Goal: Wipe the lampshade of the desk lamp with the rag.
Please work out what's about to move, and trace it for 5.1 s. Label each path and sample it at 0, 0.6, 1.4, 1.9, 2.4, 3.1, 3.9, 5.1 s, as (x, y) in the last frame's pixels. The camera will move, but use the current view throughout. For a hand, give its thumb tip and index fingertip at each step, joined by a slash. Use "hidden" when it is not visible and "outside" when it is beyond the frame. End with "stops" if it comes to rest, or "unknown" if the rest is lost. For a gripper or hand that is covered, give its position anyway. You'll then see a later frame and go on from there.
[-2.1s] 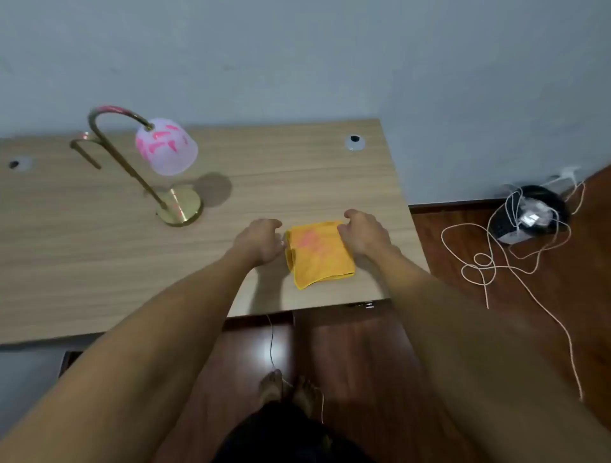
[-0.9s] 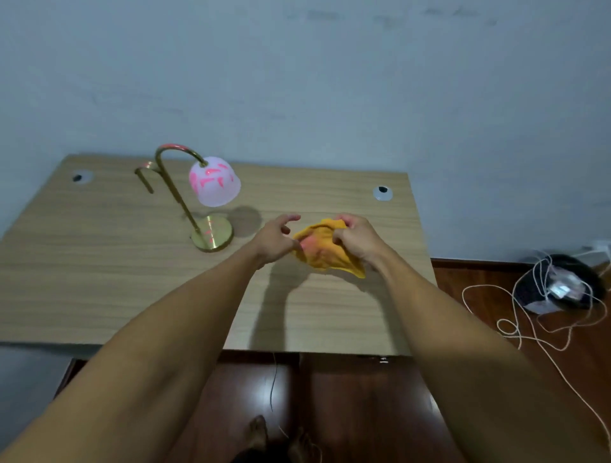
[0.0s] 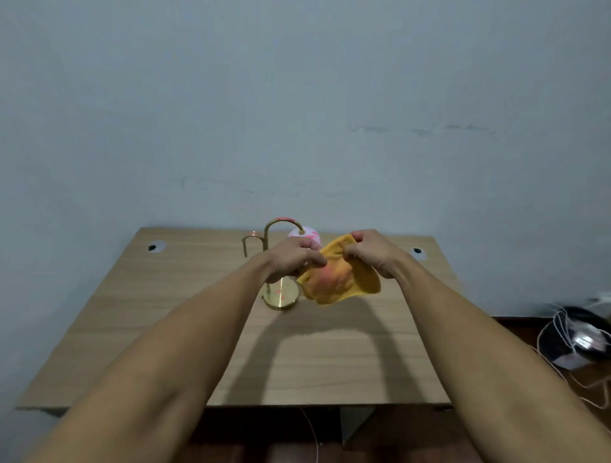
yellow rag: (338, 273) (339, 261) (310, 221) (316, 231) (306, 225) (309, 229) (310, 231) (309, 248)
left hand: (325, 265)/(321, 260) (307, 248)/(307, 252) (270, 227)/(270, 229) (265, 227)/(265, 234) stops
right hand: (347, 257)/(345, 253) (337, 241)/(354, 236) (309, 217)/(307, 222) (310, 229)/(306, 231) (302, 227)/(299, 231) (315, 225)/(299, 226) (309, 230)/(302, 230) (292, 246)/(316, 246)

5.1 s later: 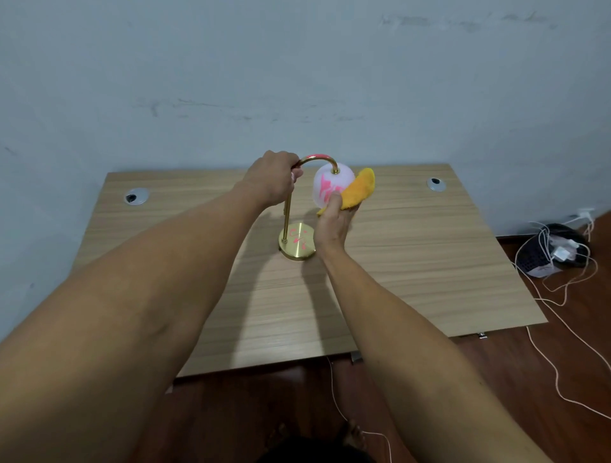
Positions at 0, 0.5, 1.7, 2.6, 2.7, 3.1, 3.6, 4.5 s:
yellow rag: (355, 191) (351, 182) (351, 181) (342, 179) (339, 178) (340, 187) (337, 183) (327, 186)
right hand: (334, 190)/(355, 187) (326, 182)/(354, 179) (327, 181)/(353, 173) (314, 198)/(339, 170) (308, 202)/(328, 166) (313, 211)/(316, 177) (309, 209)/(311, 174) (311, 206)/(315, 176)

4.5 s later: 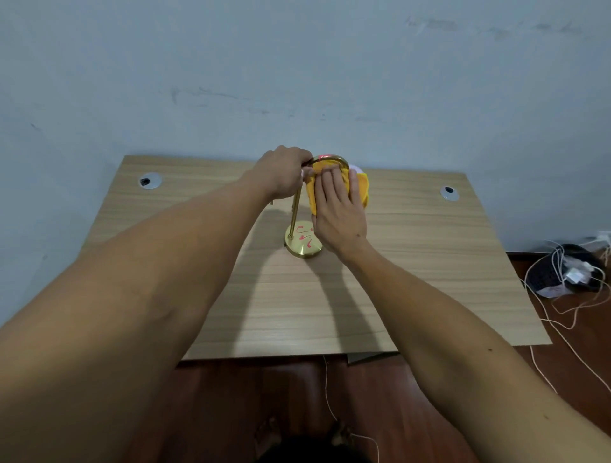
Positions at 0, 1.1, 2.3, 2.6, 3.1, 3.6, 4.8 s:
yellow rag: (338, 185) (337, 200) (358, 199) (357, 190) (356, 200) (354, 206) (352, 217)
right hand: (320, 204)/(327, 174) (345, 209)/(333, 182) (371, 182)/(360, 175) (358, 172)/(348, 167) (364, 178)/(355, 172) (364, 179)/(356, 173) (367, 186)/(360, 181)

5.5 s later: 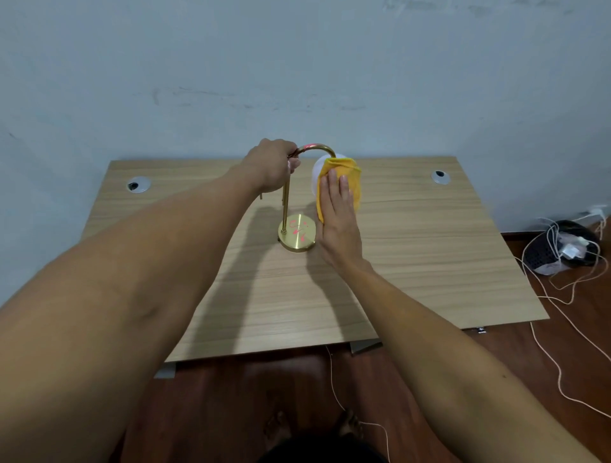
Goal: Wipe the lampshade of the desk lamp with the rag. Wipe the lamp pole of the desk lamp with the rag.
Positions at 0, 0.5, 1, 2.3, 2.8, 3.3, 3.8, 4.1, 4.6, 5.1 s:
yellow rag: (341, 184) (342, 181) (339, 198) (318, 149) (314, 149) (316, 147) (324, 148) (317, 150) (331, 145) (316, 182)
left hand: (287, 160)/(294, 167) (288, 160)/(291, 168) (287, 161)/(290, 168) (262, 192)/(256, 189) (256, 187)/(259, 190) (258, 190)/(261, 192) stops
right hand: (324, 213)/(330, 179) (316, 193)/(312, 170) (314, 216)/(309, 196) (287, 156)/(287, 141) (294, 177)/(289, 149) (299, 172)/(295, 147) (312, 160)/(317, 137) (300, 172)/(296, 146) (306, 170)/(307, 135) (305, 188)/(298, 182)

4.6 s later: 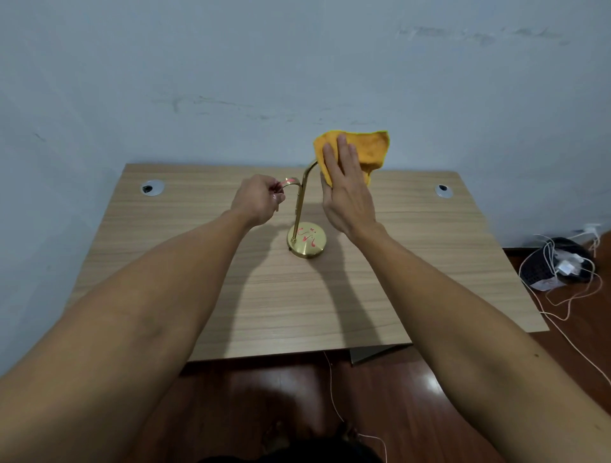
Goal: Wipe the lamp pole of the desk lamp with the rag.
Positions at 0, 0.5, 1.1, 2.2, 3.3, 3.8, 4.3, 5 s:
yellow rag: (351, 155) (335, 189) (322, 172) (307, 208) (292, 186) (296, 187) (297, 188) (301, 191)
left hand: (279, 196)/(281, 200) (278, 196)/(280, 200) (278, 195)/(281, 200) (284, 199)/(286, 205) (273, 214)/(282, 212) (274, 215)/(283, 214) (279, 215)/(283, 215) (278, 220)/(282, 218)
right hand: (327, 177)/(329, 144) (324, 194)/(317, 189) (351, 160)/(343, 165) (313, 205)/(298, 196) (297, 212)/(282, 185) (306, 216)/(283, 190) (306, 220)/(282, 190) (306, 218)/(286, 205)

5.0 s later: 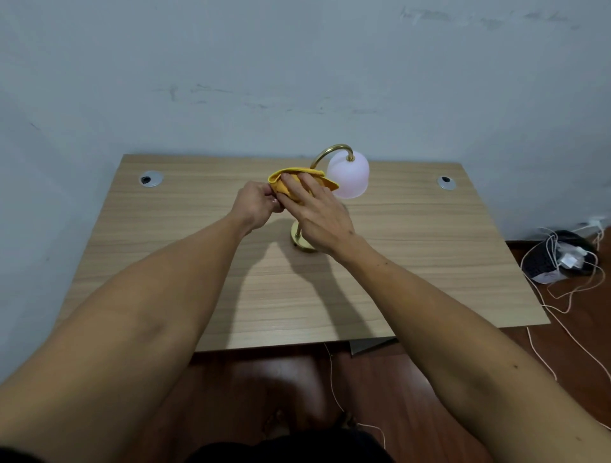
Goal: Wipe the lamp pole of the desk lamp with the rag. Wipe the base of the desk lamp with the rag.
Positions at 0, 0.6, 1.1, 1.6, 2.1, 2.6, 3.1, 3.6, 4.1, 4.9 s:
yellow rag: (302, 181) (305, 210) (299, 185) (321, 232) (351, 226) (319, 215) (322, 216) (321, 219) (332, 222) (334, 221)
left hand: (278, 211)/(282, 209) (288, 205)/(285, 201) (284, 209)/(283, 202) (287, 204)/(284, 201) (296, 225)/(282, 218) (305, 243)/(294, 231) (304, 240)/(290, 223) (303, 240)/(289, 224) (303, 241)/(291, 223) (310, 216)/(295, 206)
right hand: (306, 209)/(287, 195) (324, 206)/(308, 183) (309, 198)/(292, 181) (336, 216)/(327, 192) (361, 214)/(351, 216) (306, 226)/(296, 216) (314, 235)/(302, 222) (329, 241)/(307, 234) (343, 241)/(320, 233) (334, 240)/(316, 228)

